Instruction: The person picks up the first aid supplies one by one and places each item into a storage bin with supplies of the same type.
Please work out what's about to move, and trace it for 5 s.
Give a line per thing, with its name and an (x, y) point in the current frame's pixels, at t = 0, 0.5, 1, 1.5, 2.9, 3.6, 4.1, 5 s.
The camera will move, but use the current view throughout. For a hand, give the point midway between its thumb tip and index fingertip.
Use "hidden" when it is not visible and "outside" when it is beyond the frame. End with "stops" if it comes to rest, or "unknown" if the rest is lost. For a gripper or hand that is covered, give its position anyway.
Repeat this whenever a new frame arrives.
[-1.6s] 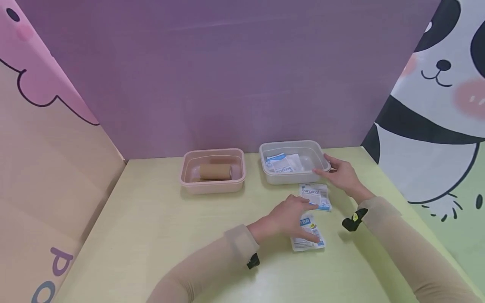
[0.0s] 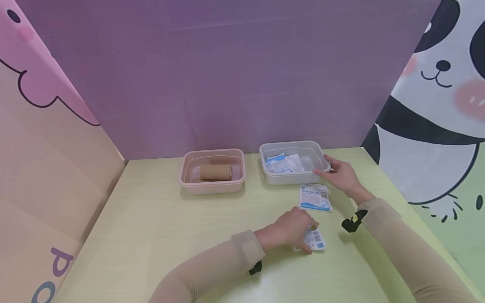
white bandage packet with blue label and yellow mark: (312, 238) (307, 217) (299, 188) (292, 165) (289, 156) (278, 163) stops
left hand: (321, 236) (314, 214) (305, 186) (297, 166) (297, 155) (298, 155) (313, 163) (326, 196)

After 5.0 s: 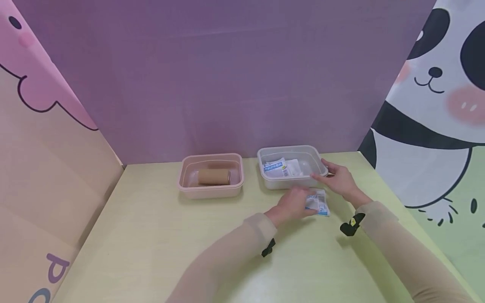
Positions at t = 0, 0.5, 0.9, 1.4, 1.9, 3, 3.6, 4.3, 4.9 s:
white gauze packet with blue stripe: (316, 202) (317, 203) (315, 213) (312, 213) (306, 195) (290, 160) (292, 157) (295, 159) (297, 167)
left hand: (323, 200) (319, 206) (319, 214) (317, 211) (312, 194) (294, 161) (298, 159) (300, 163) (299, 159)

